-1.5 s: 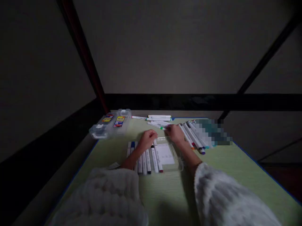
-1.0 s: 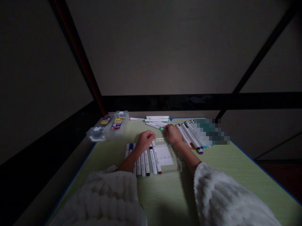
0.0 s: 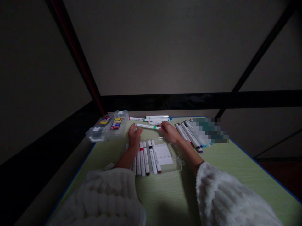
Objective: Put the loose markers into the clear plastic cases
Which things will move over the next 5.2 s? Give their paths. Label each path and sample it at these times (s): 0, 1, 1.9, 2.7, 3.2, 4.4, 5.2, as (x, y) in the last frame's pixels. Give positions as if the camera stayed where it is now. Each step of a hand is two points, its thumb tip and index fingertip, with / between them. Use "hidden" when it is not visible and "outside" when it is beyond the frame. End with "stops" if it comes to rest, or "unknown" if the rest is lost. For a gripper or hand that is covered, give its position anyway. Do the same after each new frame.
white marker with green band: (149, 127) (153, 123) (165, 137) (161, 149) (160, 155) stops
left hand: (140, 127)/(135, 122) (144, 128)/(144, 126) (164, 151)/(163, 142) (156, 155)/(161, 153) (159, 153)/(152, 156) (158, 155)/(156, 157) (158, 155)/(155, 157)
right hand: (160, 129)/(159, 129) (164, 119)/(164, 118) (167, 123)/(168, 121) (158, 138)/(158, 134) (157, 141)/(156, 141) (162, 143)/(153, 142) (164, 142)/(154, 141)

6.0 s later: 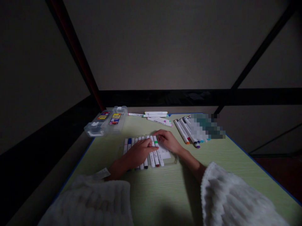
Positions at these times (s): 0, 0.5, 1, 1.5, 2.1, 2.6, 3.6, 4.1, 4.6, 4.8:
white marker with pink end: (159, 122) (159, 122) (159, 122) (159, 122) (159, 123) (159, 123) (158, 123) (155, 122) (151, 122) (150, 125)
left hand: (156, 150)/(155, 151) (155, 151)/(156, 152) (154, 149)/(157, 152) (154, 150)/(157, 151) (153, 150)/(158, 150) (153, 150)/(158, 150) (153, 149)/(157, 151) (152, 149)/(157, 149) (136, 137)/(140, 126) (135, 136)/(138, 125)
right hand: (162, 138)/(152, 137) (162, 139)/(152, 137) (161, 138)/(152, 137) (160, 137)/(153, 137) (172, 125)/(168, 124) (170, 127)/(169, 127) (171, 127)/(170, 126) (168, 125)/(166, 123) (166, 124)/(163, 123) (164, 125)/(162, 125)

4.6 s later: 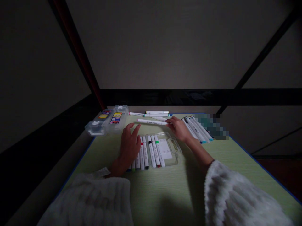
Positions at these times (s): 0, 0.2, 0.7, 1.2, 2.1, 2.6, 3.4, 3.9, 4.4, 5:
white marker with pink end: (153, 122) (152, 124) (150, 125) (151, 125) (155, 124) (159, 126) (163, 132) (164, 138) (164, 141) (163, 144)
left hand: (138, 136)/(141, 126) (136, 136)/(140, 124) (136, 136)/(139, 125) (136, 136)/(139, 124) (139, 133)/(142, 129) (147, 138)/(149, 137) (157, 149)/(157, 145) (164, 159)/(160, 147) (166, 163)/(162, 148) (166, 167)/(163, 146)
right hand: (167, 124)/(165, 123) (165, 125)/(163, 125) (165, 126)/(162, 126) (164, 126)/(163, 126) (171, 116)/(172, 113) (173, 113)/(175, 113) (171, 113)/(172, 114) (166, 116)/(166, 117) (162, 121)/(162, 124) (161, 125)/(161, 127)

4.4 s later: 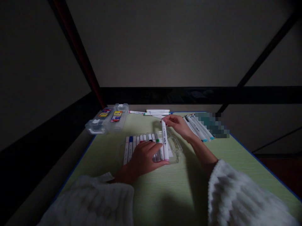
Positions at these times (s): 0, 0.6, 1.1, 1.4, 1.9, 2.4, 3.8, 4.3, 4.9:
white marker with pink end: (165, 140) (165, 142) (164, 144) (165, 144) (165, 144) (164, 147) (162, 150) stops
left hand: (168, 162)/(163, 147) (168, 166)/(164, 144) (167, 166)/(166, 144) (167, 166)/(166, 144) (166, 165)/(165, 144) (167, 169)/(165, 144) (167, 176)/(163, 144) stops
right hand: (163, 120)/(163, 123) (162, 123)/(162, 126) (162, 125)/(162, 128) (162, 126)/(163, 129) (162, 126)/(163, 129) (160, 128)/(161, 130) (159, 131)/(158, 132) stops

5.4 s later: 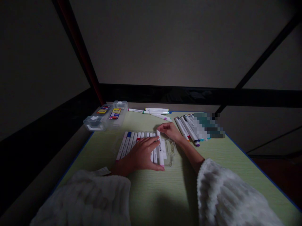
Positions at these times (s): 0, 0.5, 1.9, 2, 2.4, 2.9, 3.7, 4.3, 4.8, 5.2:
white marker with pink end: (160, 148) (160, 148) (160, 146) (160, 146) (160, 144) (159, 137) (156, 133) (159, 131) (177, 125) (191, 126)
left hand: (163, 172)/(162, 143) (162, 171)/(161, 143) (161, 168)/(161, 141) (161, 168)/(161, 141) (161, 166)/(160, 140) (159, 159)/(157, 141) (158, 154)/(155, 144) (157, 150)/(155, 141) (155, 148)/(155, 140) (153, 148)/(155, 141)
right hand: (157, 129)/(157, 131) (157, 129)/(157, 131) (157, 127)/(157, 129) (158, 127)/(158, 128) (159, 126)/(158, 126) (159, 123)/(158, 118) (153, 132)/(152, 112) (153, 128)/(157, 122) (172, 122)/(175, 117) (185, 122)/(191, 120)

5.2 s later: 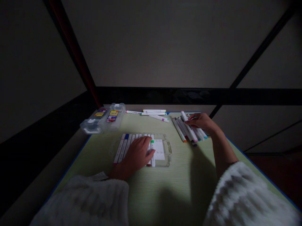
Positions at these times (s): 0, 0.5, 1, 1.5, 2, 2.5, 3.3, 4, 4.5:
right hand: (183, 123)/(188, 121) (188, 126)/(189, 124) (188, 125)/(189, 124) (188, 126)/(188, 124) (188, 126)/(189, 124) (188, 125)/(188, 124) (171, 123)/(170, 121) (165, 127)/(165, 124) (167, 126)/(165, 126)

